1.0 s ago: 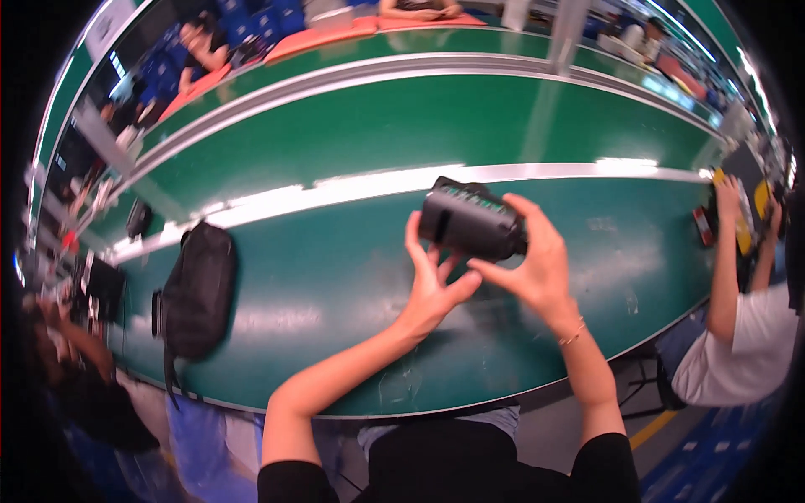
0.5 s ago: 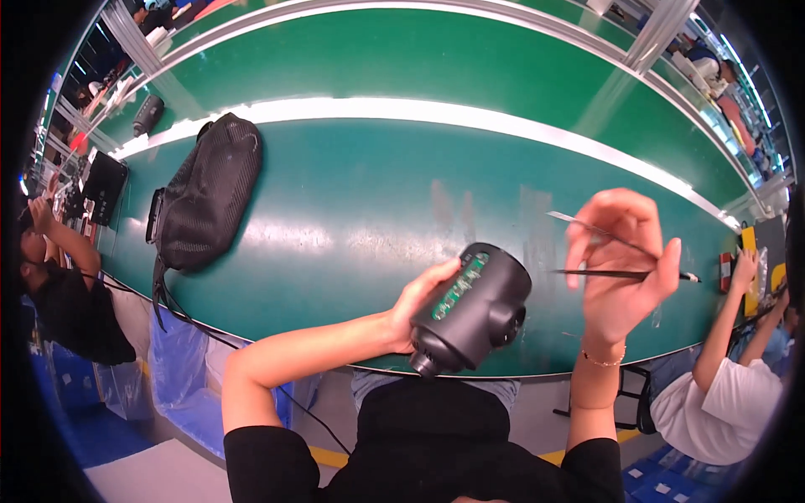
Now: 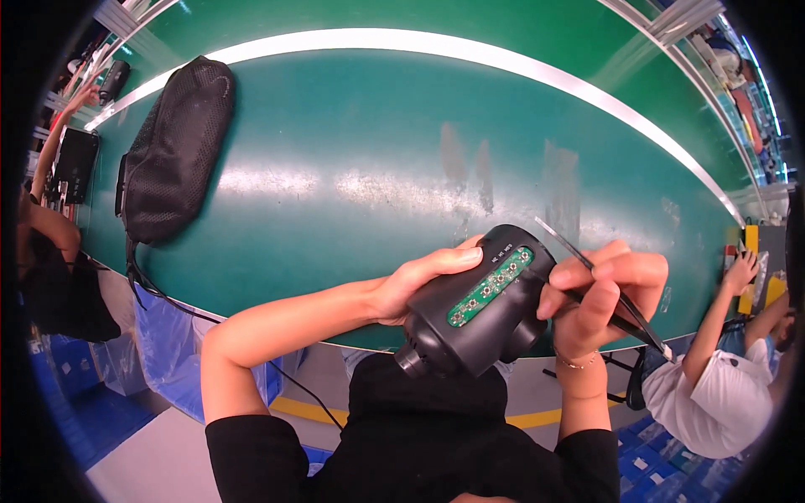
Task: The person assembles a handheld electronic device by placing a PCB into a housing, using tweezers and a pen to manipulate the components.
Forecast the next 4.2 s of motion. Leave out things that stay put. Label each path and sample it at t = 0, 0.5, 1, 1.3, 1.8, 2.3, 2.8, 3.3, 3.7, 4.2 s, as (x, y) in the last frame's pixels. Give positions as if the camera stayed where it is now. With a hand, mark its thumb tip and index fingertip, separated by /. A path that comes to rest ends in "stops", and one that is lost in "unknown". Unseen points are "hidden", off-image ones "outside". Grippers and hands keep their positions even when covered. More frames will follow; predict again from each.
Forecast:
black cylindrical device housing with green PCB: (479, 303) (479, 308) (477, 311) (479, 309) (479, 311) (477, 312) (477, 301) (505, 88) (478, 6) outside
black tweezers: (606, 299) (589, 323) (586, 321) (594, 315) (588, 316) (588, 320) (584, 299) (606, 175) (590, 169) (592, 171)
left hand: (479, 250)/(513, 252) (482, 251)/(510, 260) (479, 257)/(508, 254) (481, 254)/(506, 254) (483, 259)/(504, 253) (476, 262)/(501, 250) (479, 255)/(497, 242) (515, 68)/(450, 53) outside (487, 406)/(509, 399)
right hand: (589, 288)/(597, 270) (546, 283)/(581, 292) (576, 296)/(586, 296) (597, 273)/(605, 281) (555, 265)/(588, 286) (594, 274)/(609, 281) (597, 260)/(599, 269) (616, 145)/(613, 170) (602, 139)/(601, 165) (619, 146)/(600, 159)

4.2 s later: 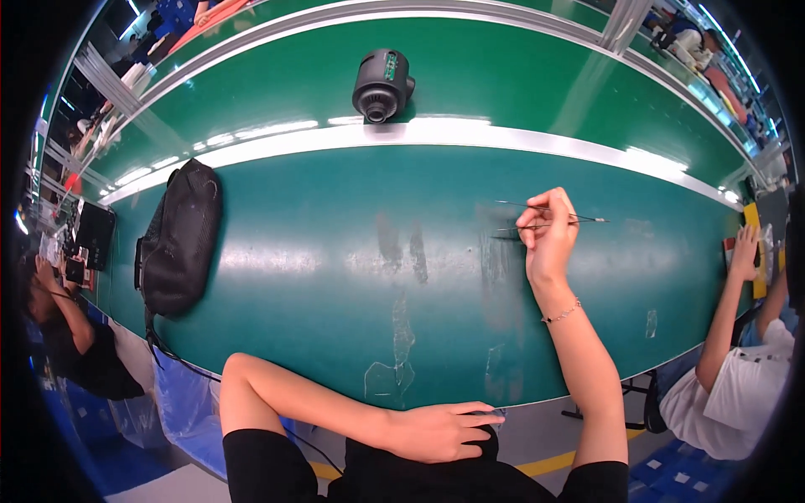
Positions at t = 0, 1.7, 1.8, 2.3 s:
black tweezers: (551, 218) (503, 279) (489, 296) (465, 295)
left hand: (457, 455)/(480, 448) (442, 436)/(443, 432) (441, 435)/(441, 431) (399, 435)/(412, 419)
right hand: (556, 190)/(538, 209) (493, 250)/(488, 238) (485, 279)/(470, 268) (531, 436)/(518, 437)

